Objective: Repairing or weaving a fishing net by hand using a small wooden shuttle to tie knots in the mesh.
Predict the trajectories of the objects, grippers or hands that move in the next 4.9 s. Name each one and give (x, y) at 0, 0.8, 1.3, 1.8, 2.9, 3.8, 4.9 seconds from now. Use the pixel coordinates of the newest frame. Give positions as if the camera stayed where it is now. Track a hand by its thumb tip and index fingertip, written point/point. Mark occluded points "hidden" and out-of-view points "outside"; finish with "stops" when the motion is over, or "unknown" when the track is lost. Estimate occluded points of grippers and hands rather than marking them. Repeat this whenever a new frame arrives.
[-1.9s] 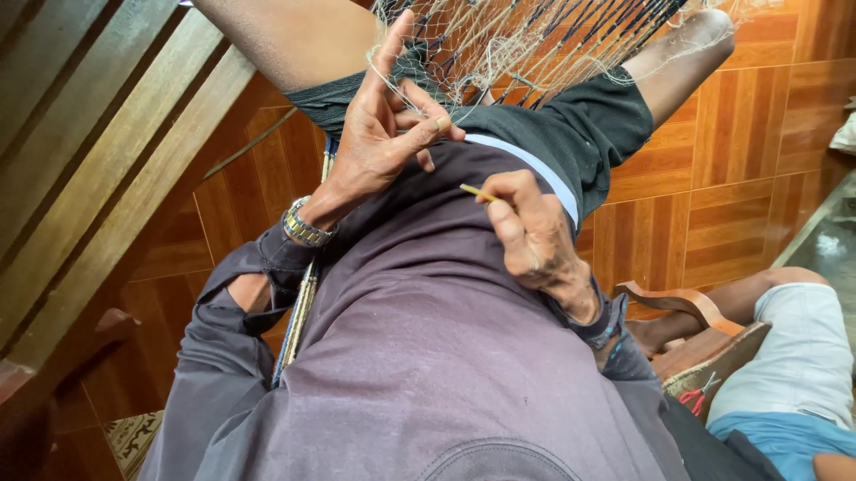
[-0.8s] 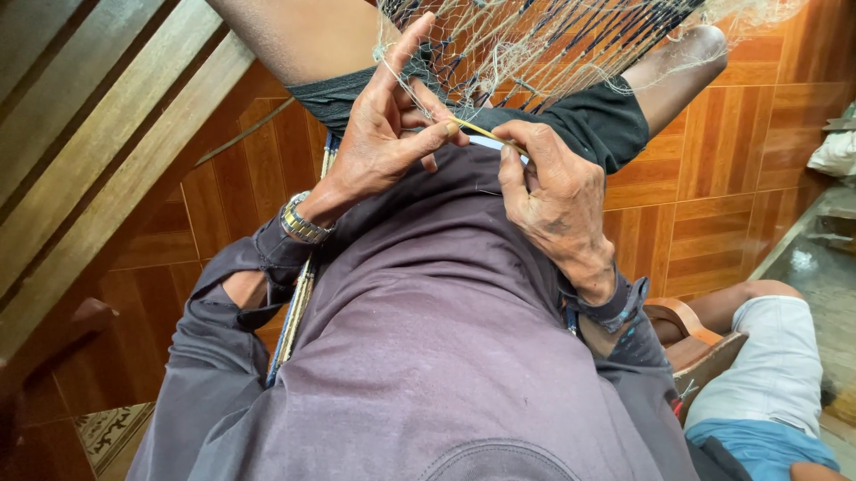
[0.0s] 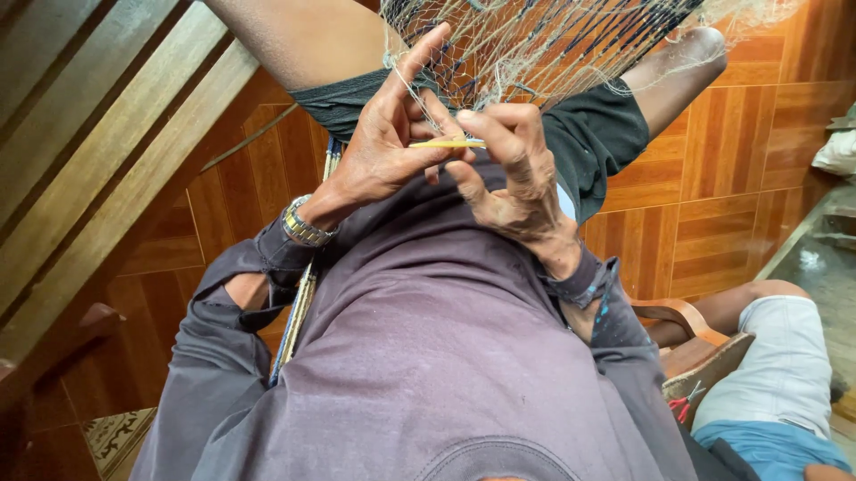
small yellow wooden netting shuttle: (457, 143) (507, 252) (499, 195) (484, 208) (581, 155) (613, 124) (548, 185)
thin fishing net with pale cords: (495, 69) (500, 75) (507, 70) (505, 71) (496, 76) (482, 58) (468, 29)
left hand: (467, 147)/(440, 27) (478, 132)/(444, 30) (479, 130)/(444, 30) (482, 132)/(445, 32) (442, 102)/(435, 35) (414, 75)/(394, 12) (379, 20)/outside
right hand: (455, 167)/(471, 120) (512, 275)/(510, 253) (533, 172)/(522, 179) (505, 173)/(496, 179) (609, 161)/(608, 148) (614, 135)/(612, 124) (561, 193)/(526, 167)

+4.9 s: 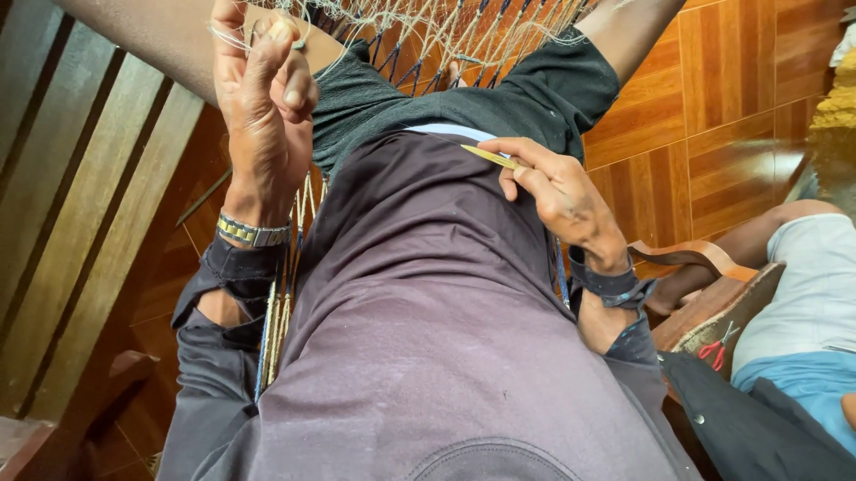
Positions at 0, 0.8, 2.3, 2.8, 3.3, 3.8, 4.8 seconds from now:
small yellow wooden netting shuttle: (506, 163) (512, 159) (775, 130) (744, 122) (542, 85) (527, 122) (550, 128)
thin fishing net with pale cords: (381, 21) (387, 22) (407, 50) (389, 27) (417, 26) (431, 33) (423, 41)
left hand: (285, 34)/outside (287, 35)/outside (359, 115)/(356, 47) (353, 93)/(353, 49) (395, 88)/(402, 48) (410, 83)/(422, 48) (375, 69)/(392, 51)
right hand: (520, 169)/(480, 148) (494, 154)/(507, 179) (787, 131)/(770, 104) (715, 120)/(669, 115) (480, 110)/(501, 57) (494, 123)/(481, 130) (510, 142)/(504, 158)

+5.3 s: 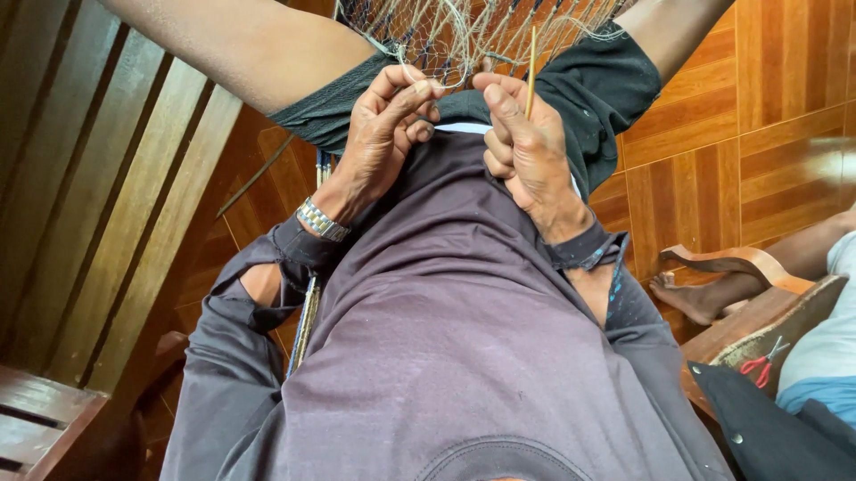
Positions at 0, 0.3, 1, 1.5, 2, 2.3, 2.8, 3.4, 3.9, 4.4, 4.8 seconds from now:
small yellow wooden netting shuttle: (531, 88) (522, 87) (522, 85) (516, 109) (494, 130) (485, 133) (520, 96) (539, 80) (478, 114) (474, 109) (471, 110)
thin fishing net with pale cords: (455, 43) (460, 49) (460, 48) (455, 51) (459, 54) (456, 54) (444, 44) (445, 40) (459, 50) (466, 51) (472, 51)
left hand: (428, 89)/(419, 84) (438, 97)/(430, 92) (453, 99)/(468, 90) (437, 90)/(439, 110) (441, 100)/(448, 106) (440, 96)/(436, 117) (421, 80)/(424, 98) (424, 85)/(421, 106) (442, 101)/(439, 113) (453, 109)/(452, 119) (455, 115)/(451, 123)
right hand: (490, 91)/(479, 83) (479, 92)/(466, 85) (473, 93)/(468, 91) (464, 109)/(466, 102) (456, 123)/(455, 110) (455, 126)/(452, 113) (519, 117)/(501, 116) (547, 97)/(527, 99) (495, 124)/(484, 117) (493, 121)/(482, 113) (491, 114)/(478, 109)

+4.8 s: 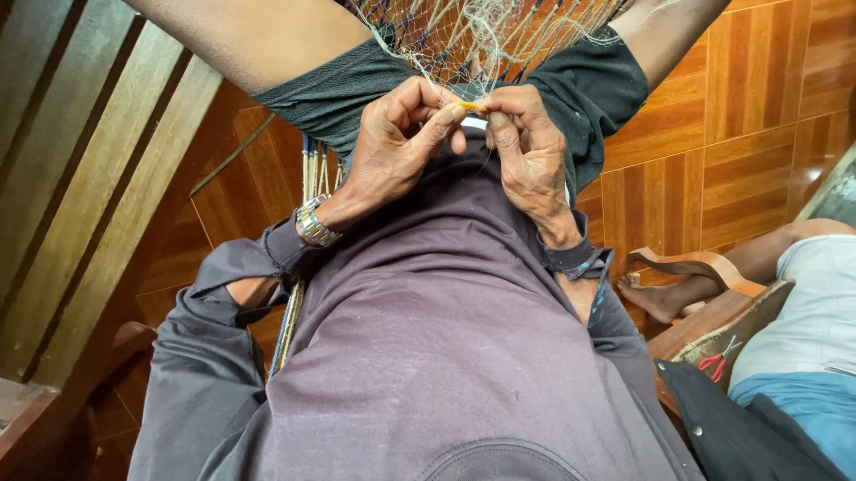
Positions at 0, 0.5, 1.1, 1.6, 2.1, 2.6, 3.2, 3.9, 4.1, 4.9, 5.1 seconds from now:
small yellow wooden netting shuttle: (475, 107) (481, 113) (500, 157) (534, 138) (470, 206) (507, 248) (507, 264) (544, 218) (569, 170) (476, 101) (476, 97)
thin fishing net with pale cords: (481, 47) (484, 39) (482, 44) (470, 36) (458, 29) (447, 27) (441, 21) (435, 19) (463, 30) (477, 36) (479, 36)
left hand: (460, 111)/(454, 119) (464, 113)/(453, 125) (465, 109)/(456, 122) (451, 88)/(451, 102) (438, 73)/(440, 84) (429, 63)/(436, 65) (425, 50)/(434, 47) (414, 48)/(425, 58) (441, 72)/(446, 83) (450, 95)/(453, 108) (453, 97)/(453, 112)
right hand: (495, 113)/(482, 107) (474, 138)/(505, 73) (504, 175)/(502, 153) (536, 160)/(520, 155) (466, 210)/(449, 196) (497, 244)/(482, 230) (495, 262)/(484, 246) (526, 219)/(512, 219) (561, 183)/(558, 180) (494, 113)/(475, 98) (502, 107)/(487, 85)

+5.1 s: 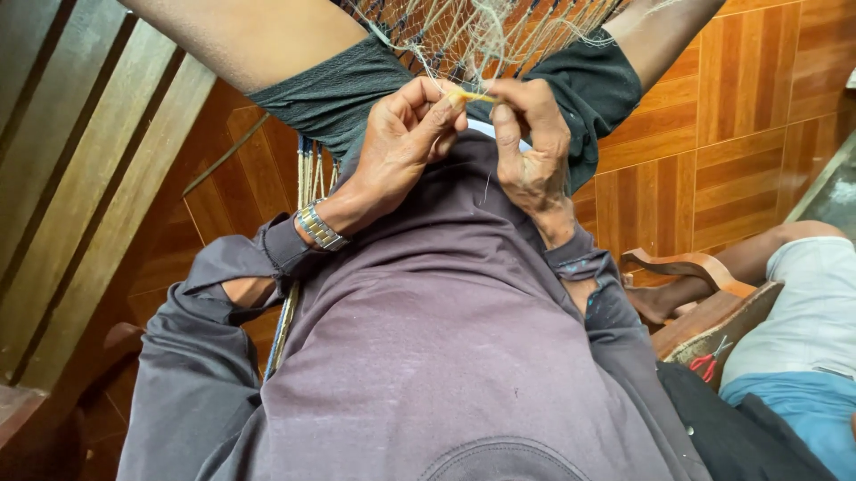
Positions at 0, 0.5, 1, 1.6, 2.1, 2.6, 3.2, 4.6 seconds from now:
small yellow wooden netting shuttle: (477, 98) (446, 93) (508, 194) (475, 192) (481, 127) (531, 169) (566, 177) (534, 244)
thin fishing net with pale cords: (481, 37) (487, 33) (469, 37) (466, 30) (471, 35) (451, 32) (449, 26) (419, 14)
left hand: (455, 97)/(454, 113) (451, 98)/(450, 111) (445, 79)/(448, 89) (437, 70)/(438, 83) (444, 80)/(449, 92) (429, 69)/(436, 82) (428, 62)/(436, 71) (399, 38)/(402, 50)
right hand: (503, 108)/(489, 86) (451, 96)/(446, 76) (527, 185)/(507, 184) (470, 159)/(456, 147) (488, 137)/(488, 116) (544, 172)/(509, 136) (555, 171)/(527, 141) (517, 240)/(499, 236)

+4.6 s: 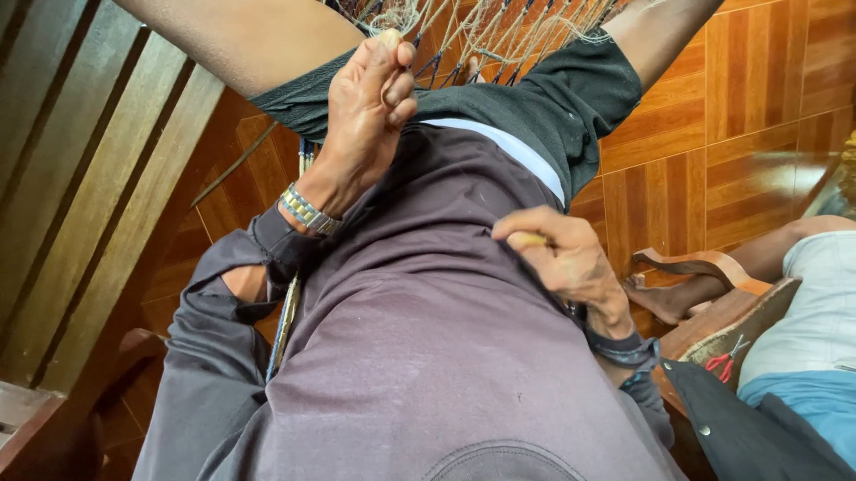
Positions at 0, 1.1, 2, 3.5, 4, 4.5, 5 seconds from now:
small yellow wooden netting shuttle: (532, 239) (478, 98) (462, 105) (504, 116) (586, 179) (525, 195) (492, 272)
thin fishing net with pale cords: (412, 16) (464, 37) (472, 35) (459, 35) (436, 27) stops
left hand: (394, 40)/(396, 52) (440, 80)/(442, 102) (434, 84)/(436, 95) (433, 78)/(442, 86) (415, 61)/(427, 69) (416, 56)/(427, 63) (419, 52)/(423, 62)
right hand: (516, 236)/(497, 232) (493, 109)/(486, 100) (456, 89)/(455, 72) (484, 118)/(472, 111) (633, 182)/(599, 160) (511, 197)/(484, 178) (472, 264)/(453, 254)

